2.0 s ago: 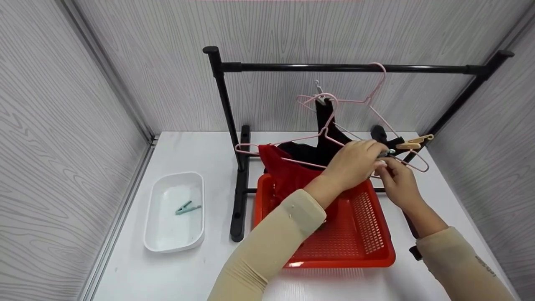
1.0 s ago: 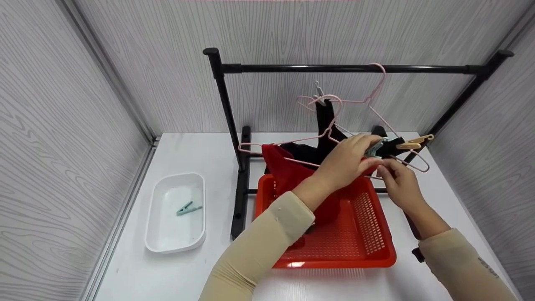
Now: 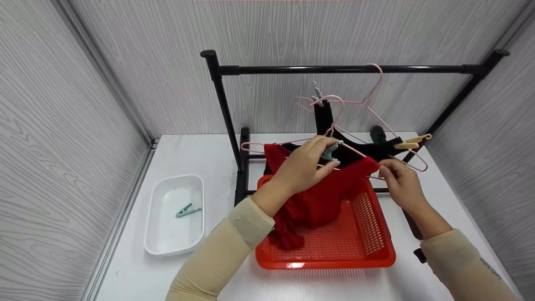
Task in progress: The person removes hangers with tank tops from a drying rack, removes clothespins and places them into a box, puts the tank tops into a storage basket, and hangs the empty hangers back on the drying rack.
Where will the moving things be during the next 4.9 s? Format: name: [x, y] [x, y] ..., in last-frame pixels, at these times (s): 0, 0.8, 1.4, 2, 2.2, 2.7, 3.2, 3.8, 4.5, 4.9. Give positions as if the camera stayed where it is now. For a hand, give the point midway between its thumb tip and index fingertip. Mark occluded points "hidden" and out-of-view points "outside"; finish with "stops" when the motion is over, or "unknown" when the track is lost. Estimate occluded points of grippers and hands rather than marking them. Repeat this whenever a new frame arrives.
teal clothespin: [331, 152] [261, 154] [213, 150] [195, 162] [189, 166] [185, 174] [184, 187] [188, 200] stops
left hand: [333, 148] [264, 149] [216, 145] [198, 158] [193, 161] [188, 171] [186, 185] [186, 198] [183, 203] [182, 203]

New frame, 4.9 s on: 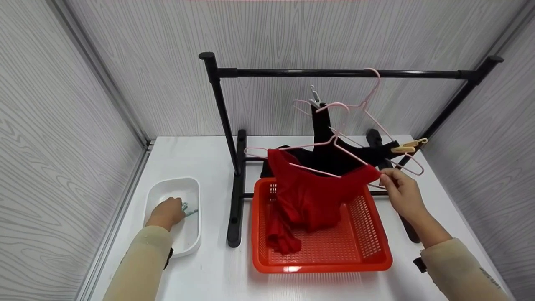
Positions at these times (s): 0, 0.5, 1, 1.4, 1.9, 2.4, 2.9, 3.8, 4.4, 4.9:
teal clothespin: [184, 206] [184, 206] hidden hidden hidden hidden hidden [171, 212] stops
left hand: [178, 206] [178, 204] [182, 194] [188, 183] [206, 167] [230, 154] [248, 147] [265, 151] [265, 154] [258, 149]

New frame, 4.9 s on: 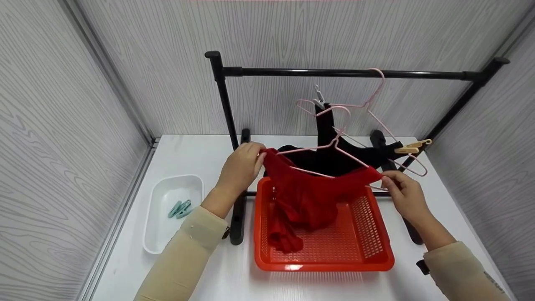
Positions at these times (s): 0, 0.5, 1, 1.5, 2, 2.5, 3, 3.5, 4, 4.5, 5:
red tank top: [308, 196] [305, 193] [304, 193] [303, 193] [305, 195] [307, 199] [311, 203] [314, 205] stops
left hand: [262, 148] [249, 143] [241, 146] [238, 153] [244, 159] [253, 167] [265, 177] [273, 188] [278, 196] [282, 204] [284, 212]

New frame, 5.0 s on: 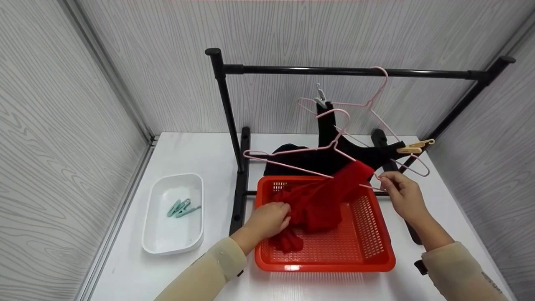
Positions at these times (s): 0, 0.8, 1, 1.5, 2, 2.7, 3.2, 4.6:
left hand: [284, 211] [285, 206] [285, 196] [277, 168] [272, 150] [274, 153] [272, 155] [271, 158]
right hand: [376, 176] [376, 176] [375, 176] [376, 177] [376, 176] [375, 176] [374, 176] [358, 165]

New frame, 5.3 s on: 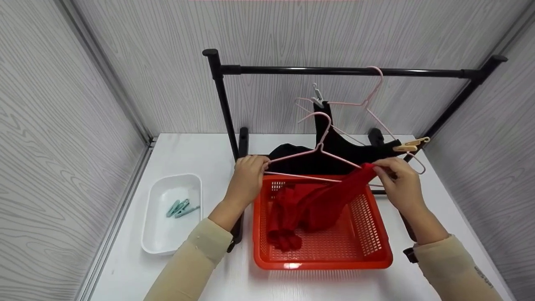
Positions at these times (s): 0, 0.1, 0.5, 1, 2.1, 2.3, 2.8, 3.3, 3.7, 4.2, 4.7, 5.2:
red tank top: [316, 205] [317, 205] [320, 202] [320, 203] [318, 208] [315, 209] [312, 210] stops
right hand: [369, 163] [373, 162] [386, 161] [392, 163] [375, 177] [366, 181] [352, 186] [341, 192] [334, 197] [327, 205] [328, 203] [339, 193]

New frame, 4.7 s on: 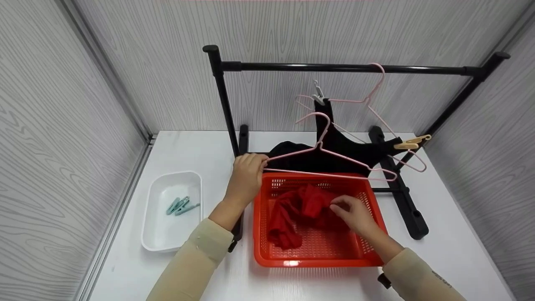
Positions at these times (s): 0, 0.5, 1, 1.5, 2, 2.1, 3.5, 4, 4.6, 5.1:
left hand: [264, 157] [264, 157] [264, 158] [263, 158] [264, 158] [264, 158] [265, 157] [252, 124] [238, 80] unknown
right hand: [328, 202] [339, 191] [353, 180] [374, 167] stops

